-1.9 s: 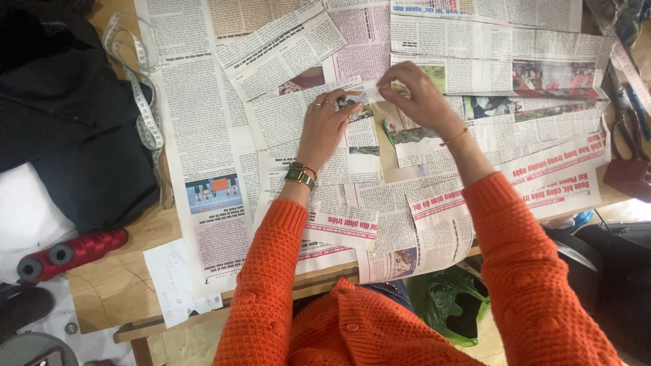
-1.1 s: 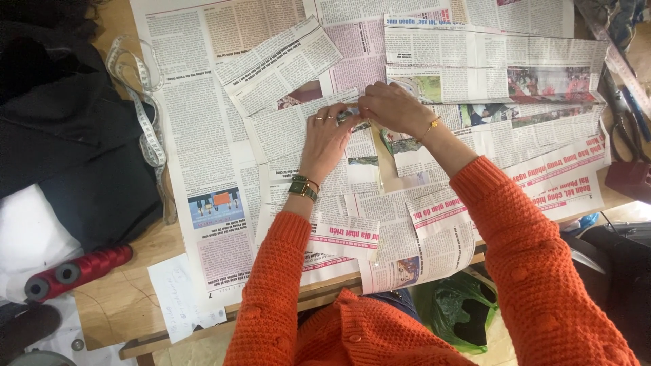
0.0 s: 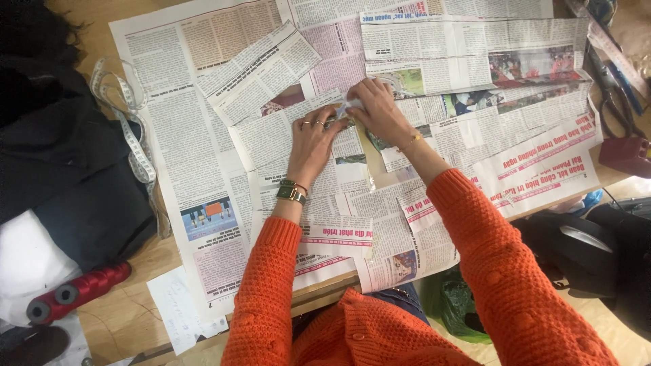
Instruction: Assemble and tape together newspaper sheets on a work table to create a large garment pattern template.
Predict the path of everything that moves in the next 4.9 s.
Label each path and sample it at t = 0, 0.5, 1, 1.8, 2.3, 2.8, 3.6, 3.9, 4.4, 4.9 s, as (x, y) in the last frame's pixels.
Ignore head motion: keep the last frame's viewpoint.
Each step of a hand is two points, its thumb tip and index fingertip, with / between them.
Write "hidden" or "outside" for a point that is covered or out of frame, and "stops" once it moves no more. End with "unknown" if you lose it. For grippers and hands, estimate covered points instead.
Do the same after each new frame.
red tape dispenser with yellow roll: (627, 156) (627, 156) (627, 156) (618, 159) (625, 163) (629, 160) (608, 161) stops
piece of clear adhesive tape: hidden hidden hidden hidden outside (615, 182) (619, 205) (594, 201) (418, 195) (424, 126)
left hand: (333, 133)/(348, 123) (332, 140)/(354, 126) (321, 140)/(337, 129) (623, 177)/(627, 151) (631, 176)/(635, 153) (634, 174)/(636, 151) (611, 211)/(610, 204) (569, 203)/(568, 203) (404, 202)/(405, 198) (302, 122)/(292, 93)
right hand: (342, 117)/(348, 99) (413, 161)/(425, 129) outside outside outside/(650, 172) (624, 185)/(625, 186) (629, 219)/(619, 211) (609, 217)/(612, 194) (430, 199)/(435, 198) (423, 132)/(428, 130)

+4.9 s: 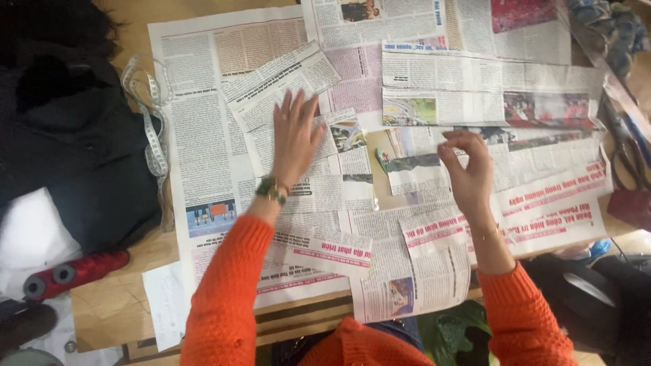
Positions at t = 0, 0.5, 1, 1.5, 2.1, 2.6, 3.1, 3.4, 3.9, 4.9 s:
piece of clear adhesive tape: (442, 140) (371, 71) (343, 48) (348, 56) stops
left hand: (325, 124)/(320, 96) (311, 93)/(297, 64) (311, 94)/(297, 66) (312, 95)/(299, 68) (322, 94)/(313, 64) (329, 81)/(329, 68) (292, 111)/(278, 80) (281, 115)/(269, 86) (265, 108)/(249, 85) (333, 77)/(325, 55)
right hand: (441, 146)/(446, 145) (374, 77)/(376, 66) (341, 65)/(349, 36) (343, 74)/(355, 44) (344, 70)/(355, 42) (343, 70)/(356, 43) stops

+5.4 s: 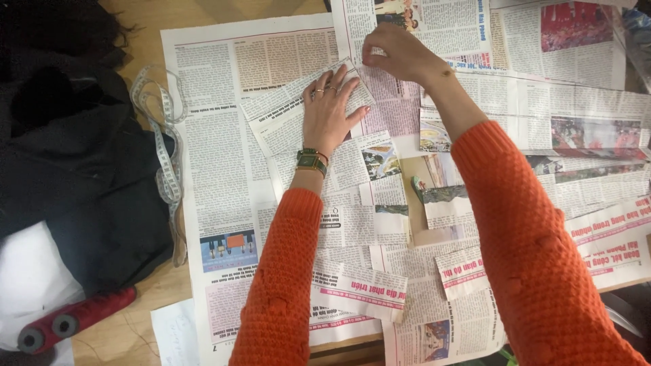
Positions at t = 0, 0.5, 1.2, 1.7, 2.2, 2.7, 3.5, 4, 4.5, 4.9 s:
piece of clear adhesive tape: (362, 58) (346, 52) (351, 51) (355, 58) (358, 66) (348, 62) (348, 63) (349, 59) (350, 64) hidden
right hand: (365, 58)/(366, 65) (347, 49)/(351, 53) (351, 49)/(355, 54) (402, 46)/(398, 53) (362, 63)/(363, 65) (347, 54)/(350, 57) (345, 52)/(348, 56) (350, 46)/(347, 35) (356, 59)/(359, 35) (497, 202)/(514, 174)

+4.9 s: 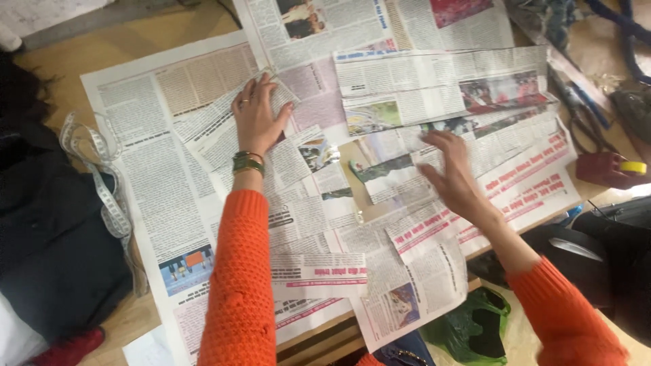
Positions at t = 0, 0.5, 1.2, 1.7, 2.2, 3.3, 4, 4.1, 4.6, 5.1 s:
red tape dispenser with yellow roll: (611, 170) (611, 170) (594, 173) (599, 174) (594, 174) (623, 184) (623, 184) (623, 184) (623, 184) (601, 175)
piece of clear adhesive tape: hidden hidden hidden (631, 179) (592, 186) (469, 286) (451, 286) (465, 276) hidden hidden
left hand: (293, 105)/(276, 85) (409, 125)/(410, 98) (588, 192)/(588, 163) (592, 192)/(592, 167) (591, 188)/(590, 162) (456, 299)/(454, 302) (393, 299)/(386, 280) (404, 301)/(398, 283) (459, 289)/(455, 268) (483, 271)/(478, 250)
right hand: (421, 163)/(427, 135) (638, 186)/outside (627, 171)/(626, 172) (646, 177)/(646, 179) (596, 186)/(589, 187) (489, 288)/(474, 267) (457, 292)/(452, 277) (470, 283)/(466, 274) (629, 194)/(630, 195) (597, 170)/(602, 172)

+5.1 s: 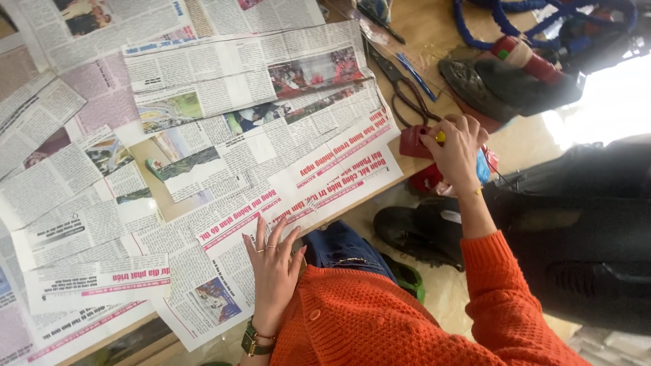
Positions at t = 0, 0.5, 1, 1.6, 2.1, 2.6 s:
left hand: (305, 249)/(299, 229) (310, 247)/(303, 229) (285, 284)/(285, 273) outside outside outside
right hand: (425, 136)/(432, 138) (426, 130)/(443, 111) (390, 114)/(390, 117) (284, 204)/(281, 199) (138, 339)/(127, 334) outside

